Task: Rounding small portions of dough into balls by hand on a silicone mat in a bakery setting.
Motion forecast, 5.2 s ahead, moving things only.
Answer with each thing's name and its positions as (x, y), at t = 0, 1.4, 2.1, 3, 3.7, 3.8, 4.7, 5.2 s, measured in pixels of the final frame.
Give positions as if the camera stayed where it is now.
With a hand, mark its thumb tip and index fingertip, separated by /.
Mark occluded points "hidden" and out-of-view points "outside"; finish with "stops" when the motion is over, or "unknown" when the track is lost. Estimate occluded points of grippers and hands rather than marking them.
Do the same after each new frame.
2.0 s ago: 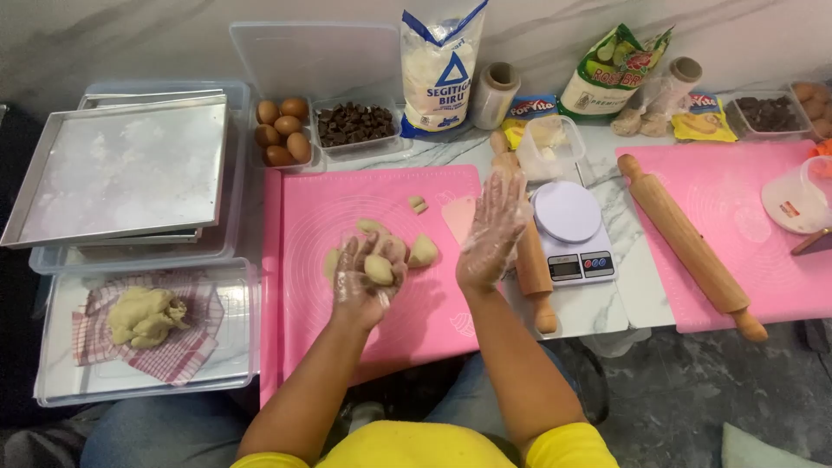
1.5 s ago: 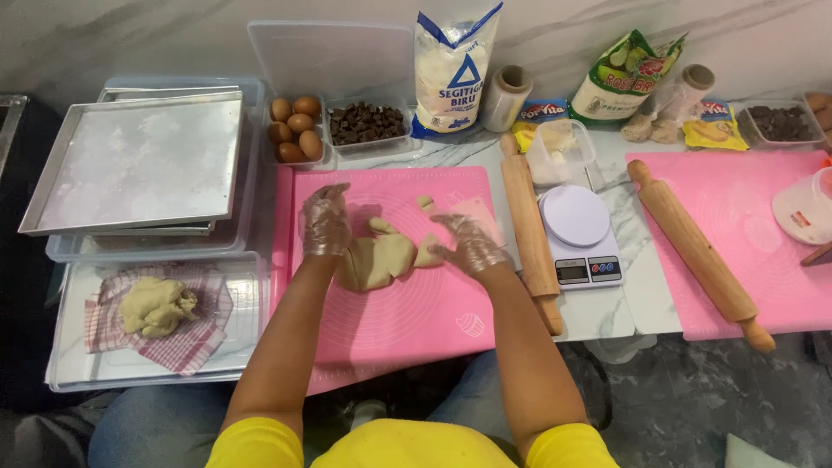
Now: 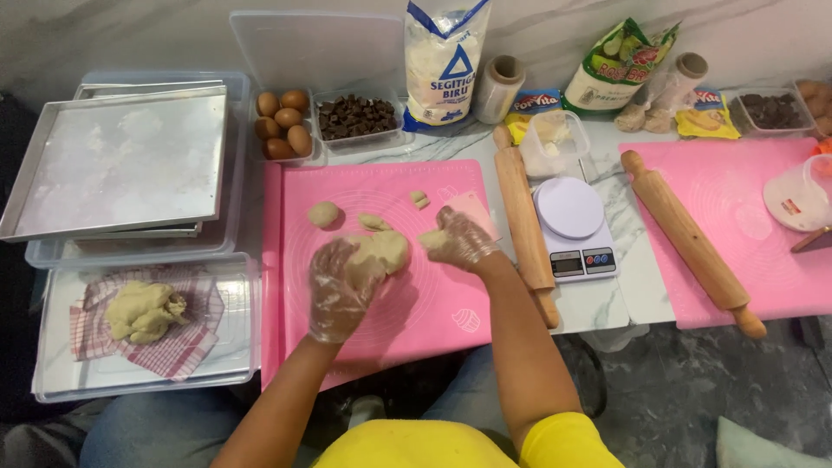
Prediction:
wedge-shaped dough portion: (434, 241) (578, 210) (578, 208) (431, 268) (434, 271) (433, 271) (429, 272) (426, 273)
pink plastic dough scraper: (469, 212) (469, 212) (469, 212) (469, 212) (463, 216) (461, 217) (434, 245) (424, 247)
left hand: (378, 269)/(350, 243) (395, 297)/(383, 273) (395, 298)/(382, 274) (395, 301)/(386, 282) (442, 289)/(434, 258) (437, 287)/(432, 260) (432, 286)/(438, 262) (421, 284)/(434, 266)
right hand: (430, 253)/(439, 228) (740, 224)/(729, 218) (567, 199)/(598, 182) (437, 283)/(419, 259) (457, 237)/(472, 199) (454, 241)/(472, 198) (439, 254)/(442, 238) (428, 257)/(434, 230)

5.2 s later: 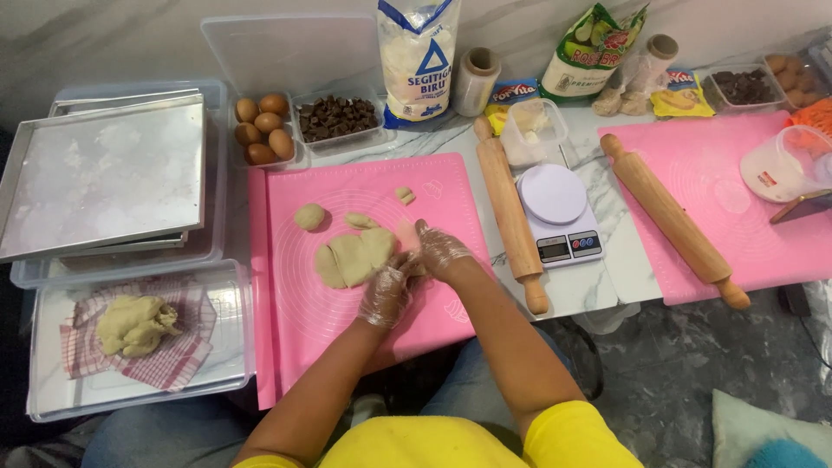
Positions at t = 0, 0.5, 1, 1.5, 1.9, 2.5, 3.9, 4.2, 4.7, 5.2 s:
wedge-shaped dough portion: (415, 265) (419, 266) (420, 260) (419, 261) (417, 263) (414, 258) (558, 193) (558, 193) (550, 191) (461, 197)
pink plastic dough scraper: (408, 237) (423, 233) (448, 214) (455, 223) stops
left hand: (411, 277)/(423, 259) (422, 285)/(431, 260) (430, 279)/(431, 262) (420, 279)/(421, 261) (413, 292)/(427, 256) (418, 269)/(412, 248) (396, 261)/(388, 240) (412, 264)/(393, 241) (412, 275)/(406, 247) (413, 276)/(393, 238)
right hand: (415, 249)/(420, 222) (426, 238)/(433, 210) (448, 222)/(452, 199) (430, 260)/(421, 241) (437, 265)/(434, 249) (412, 280)/(405, 258) (387, 231)/(387, 213) (421, 203)/(424, 179) (538, 190)/(555, 179) (443, 209)/(449, 185)

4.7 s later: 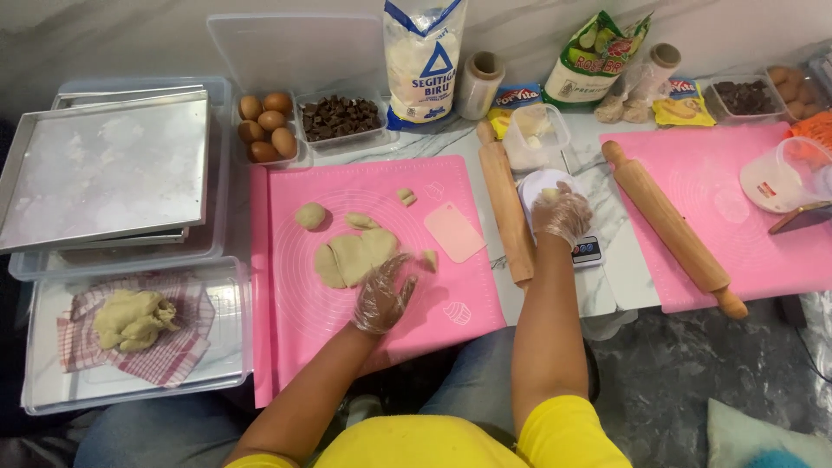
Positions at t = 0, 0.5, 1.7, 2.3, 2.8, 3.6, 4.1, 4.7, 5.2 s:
wedge-shaped dough portion: (550, 198) (462, 202) (333, 179) (326, 192) stops
elongated dough scrap: (361, 221) (361, 221) (361, 221) (361, 221) (361, 221) (361, 222) (395, 199) hidden hidden
tiny dough sliver: (429, 259) (429, 259) (429, 259) (429, 259) (423, 259) (424, 237) (426, 232) hidden hidden
left hand: (411, 278)/(406, 251) (411, 280)/(392, 241) (344, 183)/(326, 162) (354, 221)/(350, 184) (386, 264)/(376, 247) (371, 214)/(372, 207) (402, 191)/(412, 181) (394, 250)/(385, 226) (402, 274)/(380, 236)
right hand: (539, 196)/(556, 186) (444, 213)/(450, 190) (396, 232)/(394, 213) (444, 226)/(449, 210) (426, 278)/(415, 253) (426, 240)/(417, 229) (420, 233)/(412, 222) (409, 224)/(406, 221) (393, 223)/(387, 197)

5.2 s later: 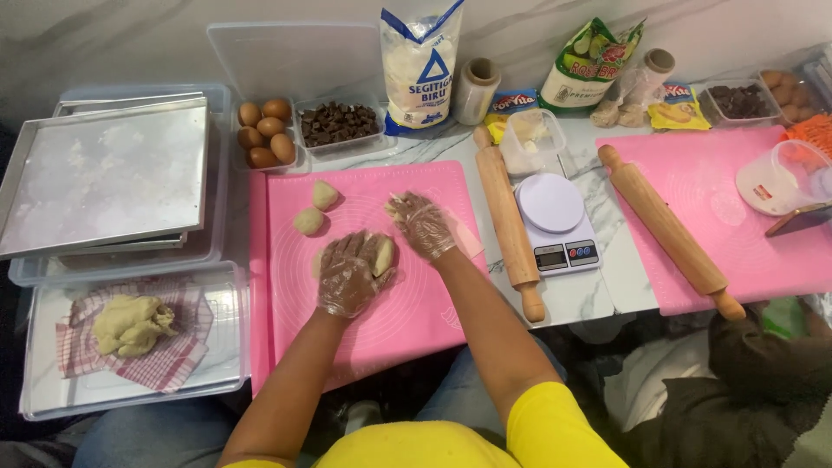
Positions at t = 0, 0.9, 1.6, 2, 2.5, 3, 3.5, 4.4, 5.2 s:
small lump of dough scraps: (397, 208) (401, 202) (453, 195) (458, 201) (465, 194) (466, 198) (474, 196) stops
right hand: (391, 225)/(385, 199) (401, 207)/(393, 204) (461, 173)/(457, 173) (482, 169)/(452, 186) (465, 168)/(464, 165) (469, 176)/(467, 166) (476, 155)/(479, 180) (485, 165)/(476, 173) (491, 162)/(470, 164)

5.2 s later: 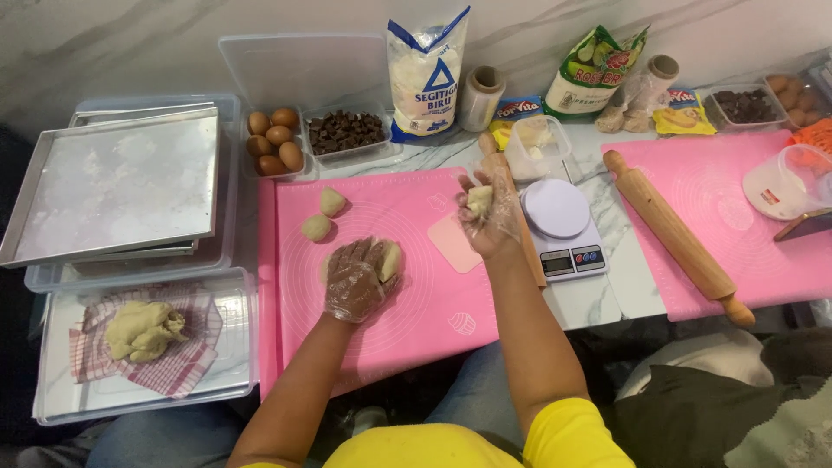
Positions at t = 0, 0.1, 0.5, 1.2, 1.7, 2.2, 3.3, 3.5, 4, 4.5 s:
small lump of dough scraps: (480, 200) (483, 203) (479, 215) (486, 206) (481, 214) (470, 197) (486, 200) (486, 200) (480, 210) (493, 220)
right hand: (497, 169)/(476, 172) (507, 176)/(484, 178) (495, 172)/(485, 201) (486, 183)/(487, 190) (509, 168)/(488, 200) (449, 204)/(476, 188) (521, 171)/(490, 188) (521, 170)/(487, 186) (470, 183)/(486, 182) (519, 169)/(493, 207)

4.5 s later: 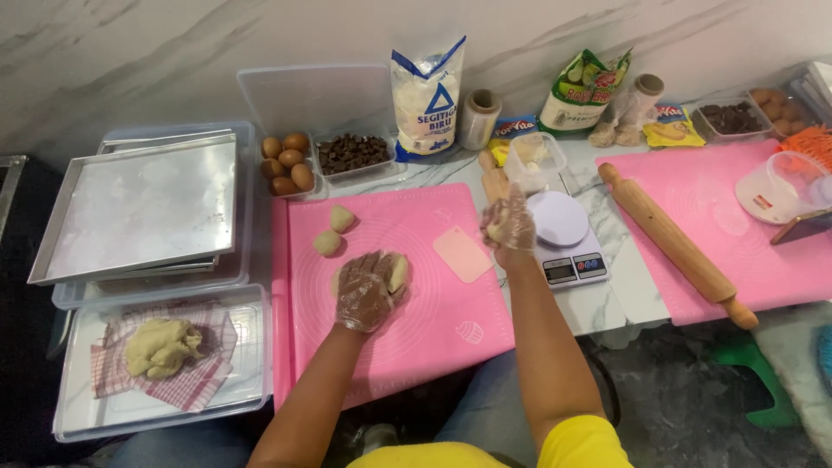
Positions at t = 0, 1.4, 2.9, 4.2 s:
pink plastic dough scraper: (462, 255) (462, 255) (463, 247) (398, 243)
small lump of dough scraps: (495, 230) (469, 253) (447, 263) (447, 263)
right hand: (518, 182)/(495, 218) (466, 234)/(468, 230) (457, 283)/(460, 239) (401, 249)/(405, 226)

